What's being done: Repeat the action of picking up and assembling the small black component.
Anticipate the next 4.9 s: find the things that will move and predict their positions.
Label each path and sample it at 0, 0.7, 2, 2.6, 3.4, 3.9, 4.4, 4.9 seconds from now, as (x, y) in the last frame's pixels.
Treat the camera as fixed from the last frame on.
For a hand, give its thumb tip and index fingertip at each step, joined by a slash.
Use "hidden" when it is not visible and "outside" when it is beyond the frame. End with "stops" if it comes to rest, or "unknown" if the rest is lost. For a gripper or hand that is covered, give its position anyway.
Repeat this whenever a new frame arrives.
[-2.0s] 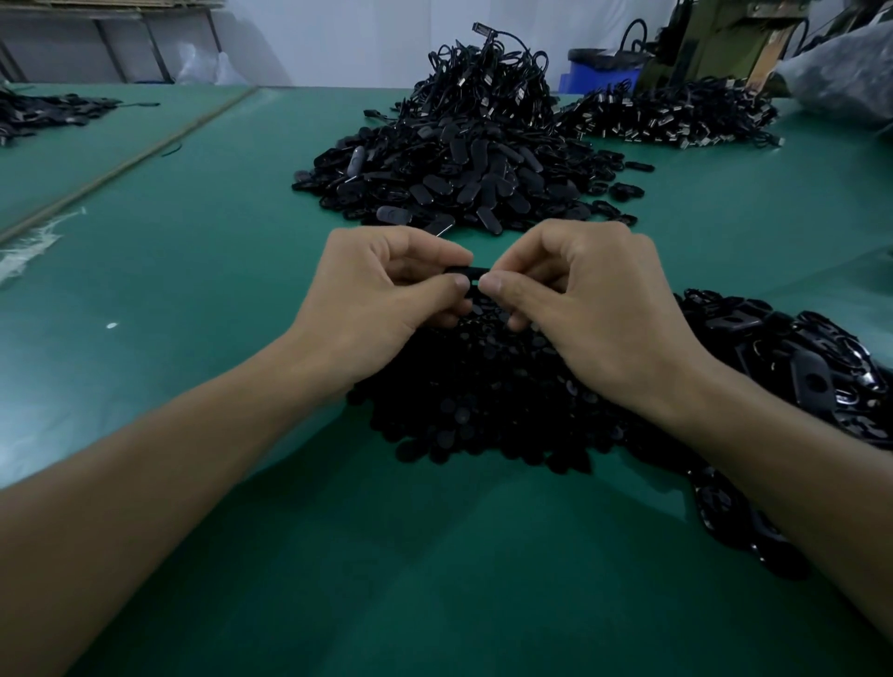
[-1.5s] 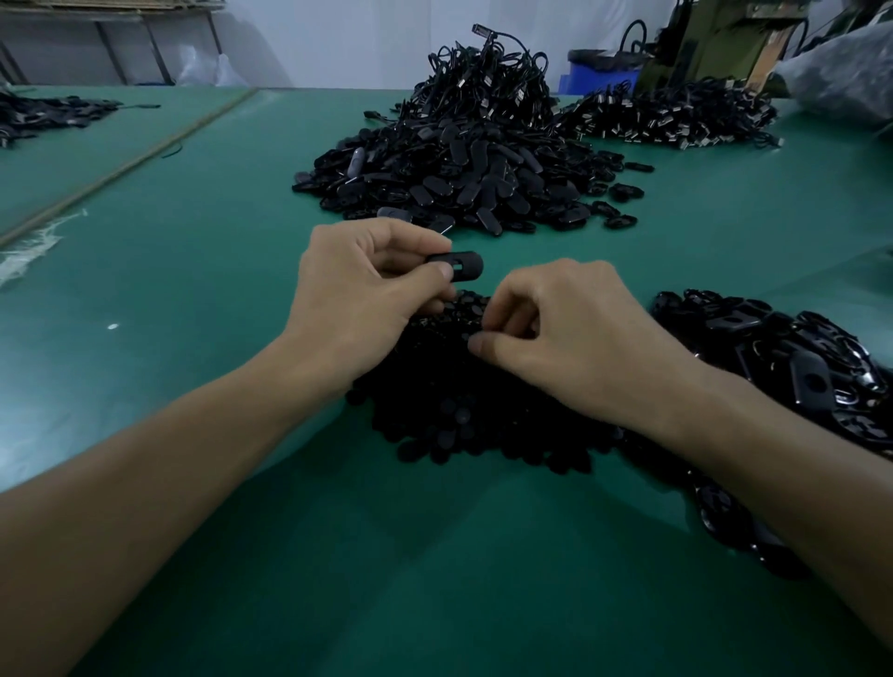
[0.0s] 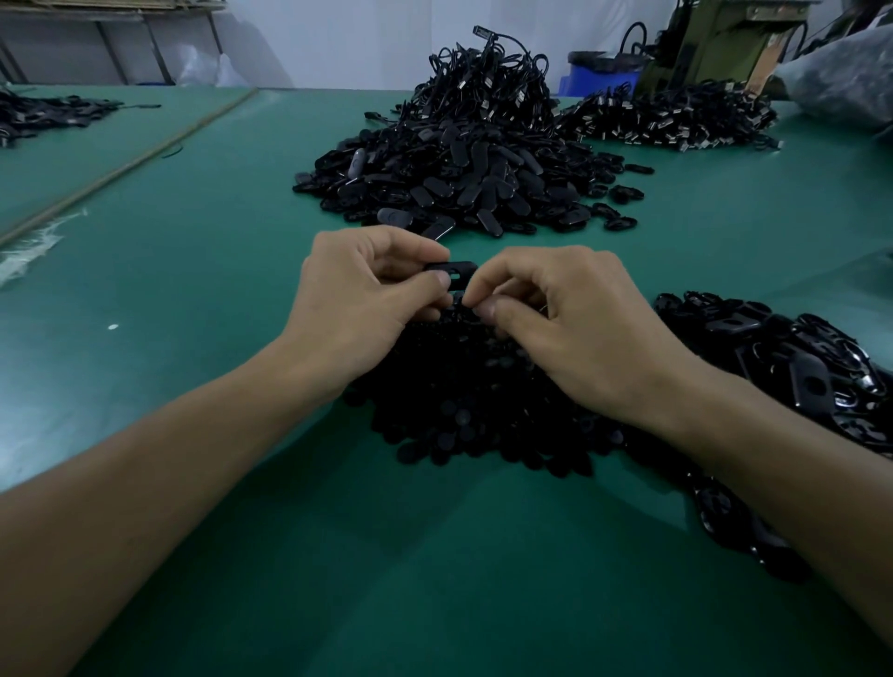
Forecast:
black oval plastic shell: (449, 275) (467, 284) (464, 288) (475, 276) (474, 285) (348, 249) (365, 269) hidden
black oval plastic shell: hidden hidden hidden hidden hidden (571, 309) (552, 294) (528, 275)
left hand: (442, 280)/(446, 264) (475, 297)/(482, 277) (471, 304)/(499, 278) (478, 293)/(475, 268) (480, 302)/(473, 288) (349, 240)/(344, 226) (357, 263)/(341, 249) (469, 258)/(468, 289)
right hand: (486, 297)/(459, 305) (489, 282)/(475, 274) (496, 288)/(492, 286) (489, 288)/(484, 271) (490, 287)/(484, 287) (594, 303)/(576, 306) (541, 306)/(545, 318) (498, 280)/(505, 276)

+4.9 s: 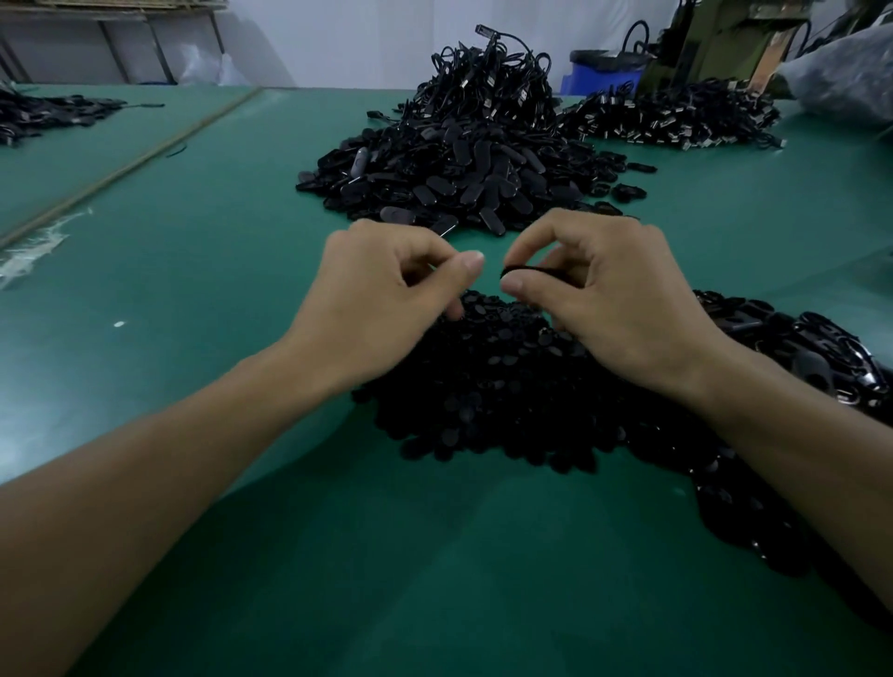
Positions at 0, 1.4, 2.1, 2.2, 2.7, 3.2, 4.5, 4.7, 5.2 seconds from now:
black oval plastic shell: (532, 272) (449, 257) (452, 262) (453, 262) (460, 266) (462, 272) (492, 285) (492, 289) (489, 262)
small black round button: hidden hidden hidden hidden (495, 307) (489, 296) (505, 286) (504, 284) (502, 278)
left hand: (473, 255)/(471, 287) (431, 252)/(432, 240) (438, 264)/(438, 250) (439, 264)/(439, 250) (447, 267)/(445, 255) (450, 273)/(449, 259) (485, 309)/(491, 276) (486, 316)/(493, 283) (488, 292)/(485, 254)
right hand: (501, 278)/(509, 274) (487, 337)/(494, 342) (477, 325)/(492, 327) (479, 332)/(490, 333) (492, 313)/(492, 301) (493, 296)/(483, 296) (499, 282)/(530, 264) (500, 288)/(536, 272) (510, 267)/(542, 258)

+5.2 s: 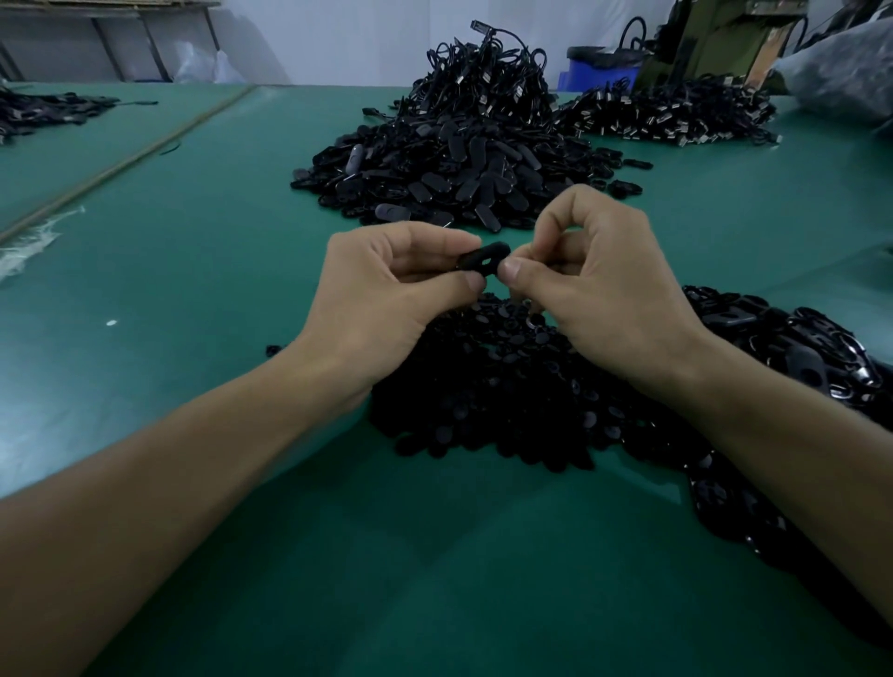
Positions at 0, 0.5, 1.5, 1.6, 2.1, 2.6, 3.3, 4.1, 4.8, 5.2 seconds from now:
black oval plastic shell: (483, 258) (481, 265) (461, 270) (456, 273) (474, 274) (479, 285) (372, 250) (369, 269) hidden hidden
black oval plastic shell: hidden hidden hidden hidden hidden hidden hidden hidden (508, 278) (480, 267)
left hand: (482, 289)/(479, 250) (479, 287)/(485, 253) (470, 270)/(483, 250) (465, 274)/(478, 255) (475, 288)/(475, 250) (483, 301)/(482, 276) (373, 250)/(379, 220) (375, 269)/(371, 250) (488, 262)/(498, 280) (468, 274)/(471, 249)
right hand: (503, 263)/(536, 254) (498, 264)/(534, 257) (501, 278)/(483, 278) (496, 284)/(478, 284) (490, 280)/(486, 269) (494, 284)/(498, 284) (595, 312)/(585, 295) (627, 302)/(599, 291) (483, 288)/(513, 281) (498, 273)/(506, 260)

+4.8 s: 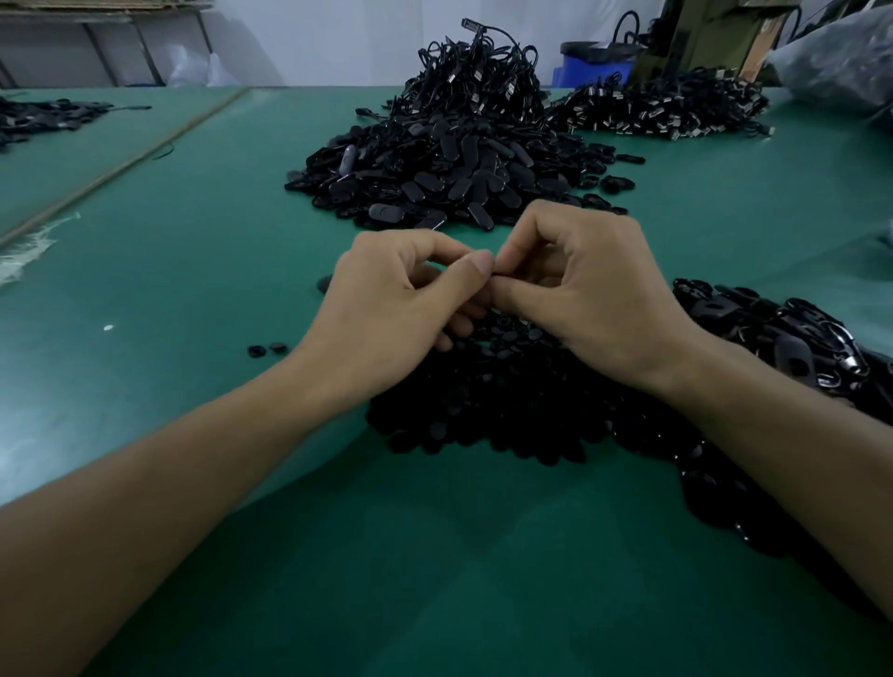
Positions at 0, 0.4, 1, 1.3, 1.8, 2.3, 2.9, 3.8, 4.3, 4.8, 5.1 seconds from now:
black oval plastic shell: (500, 275) (471, 264) (475, 237) (441, 239) (446, 238) (447, 256) (451, 266) (471, 263) (472, 266) (466, 267) (448, 265)
left hand: (479, 260)/(490, 277) (461, 272)/(463, 248) (471, 252)/(461, 222) (453, 250)/(458, 237) (435, 247)/(442, 221) (437, 260)/(438, 237) (441, 264)/(445, 242) (466, 278)/(466, 251) (474, 281)/(477, 251) (476, 282)/(485, 251) (462, 274)/(466, 253)
right hand: (475, 285)/(505, 278) (490, 271)/(497, 257) (497, 258)/(501, 249) (491, 292)/(482, 289) (491, 335)/(494, 329) (484, 294)/(490, 312) (471, 284)/(501, 287) (492, 258)/(487, 259) (491, 262)/(487, 260) (486, 267)/(484, 261) (478, 275)/(462, 267)

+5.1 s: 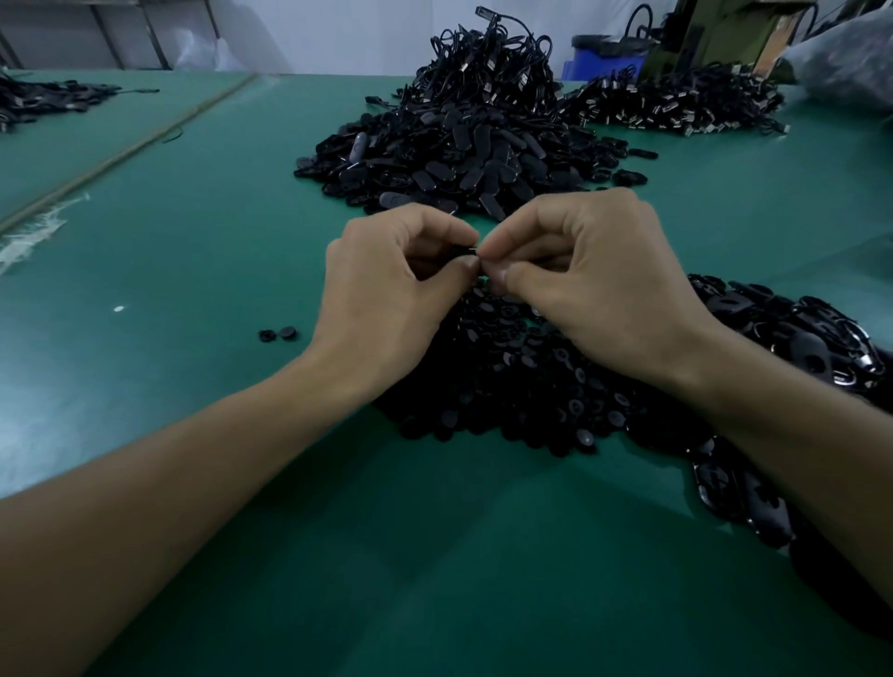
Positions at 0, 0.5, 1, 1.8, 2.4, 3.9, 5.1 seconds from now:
black oval plastic shell: (462, 253) (479, 258) (486, 259) (369, 214) (379, 254) hidden hidden
black oval plastic shell: hidden hidden hidden hidden hidden (484, 243) (464, 248)
left hand: (475, 263)/(480, 241) (482, 270)/(477, 242) (493, 274)/(486, 251) (370, 217)/(375, 188) (380, 244)/(375, 242) (481, 260)/(469, 224) (451, 247)/(452, 218)
right hand: (491, 264)/(476, 255) (495, 264)/(495, 255) (502, 265)/(507, 258) (569, 278)/(571, 288) (610, 285)/(594, 281) (502, 254)/(502, 245) (498, 311)/(492, 313)

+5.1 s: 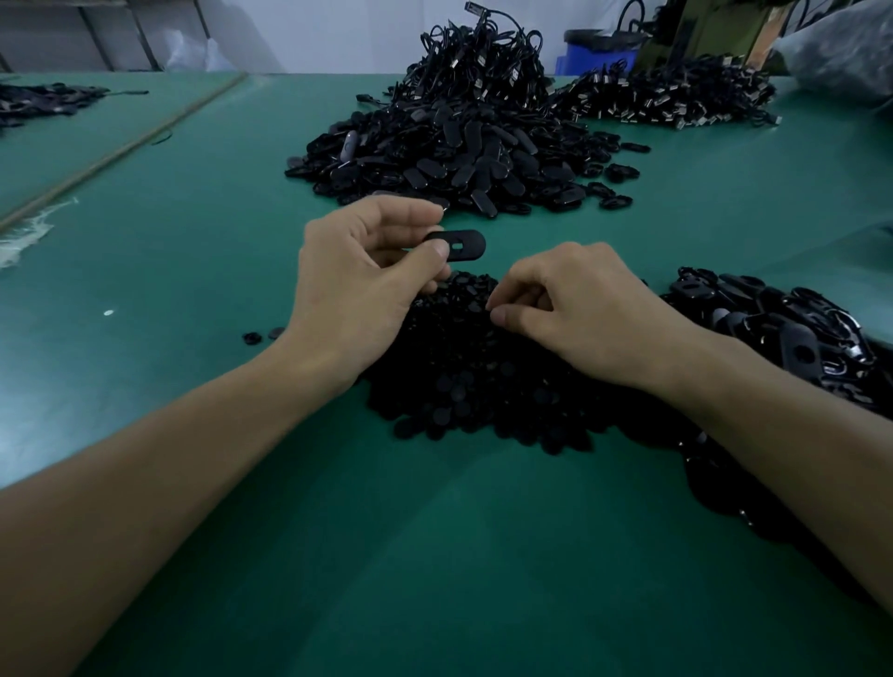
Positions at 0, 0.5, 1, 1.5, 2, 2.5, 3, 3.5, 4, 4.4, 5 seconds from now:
black oval plastic shell: (455, 246) (450, 244) (454, 245) (471, 251) (468, 252) (459, 247) (468, 252) (464, 261) (360, 223) (367, 245) hidden
black oval plastic shell: hidden hidden hidden hidden hidden hidden hidden hidden hidden (575, 263) (496, 263)
small black round button: hidden (495, 269) (497, 249) (488, 250) (481, 254) hidden hidden hidden hidden hidden hidden
left hand: (441, 245)/(441, 215) (441, 248)/(440, 226) (449, 255)/(455, 221) (471, 265)/(478, 235) (476, 270)/(482, 243) (469, 255)/(474, 234) (472, 267)/(468, 240) (468, 273)/(466, 255) (360, 222)/(351, 196) (370, 237)/(357, 234) (480, 252)/(489, 236)
right hand: (490, 309)/(484, 310) (494, 264)/(478, 249) (500, 257)/(502, 241) (492, 253)/(490, 245) (489, 258)/(477, 247) (484, 252)/(469, 237) (485, 261)/(485, 248) (483, 265)/(480, 256) (597, 285)/(587, 277) (599, 263)/(561, 241) (494, 271)/(499, 209)

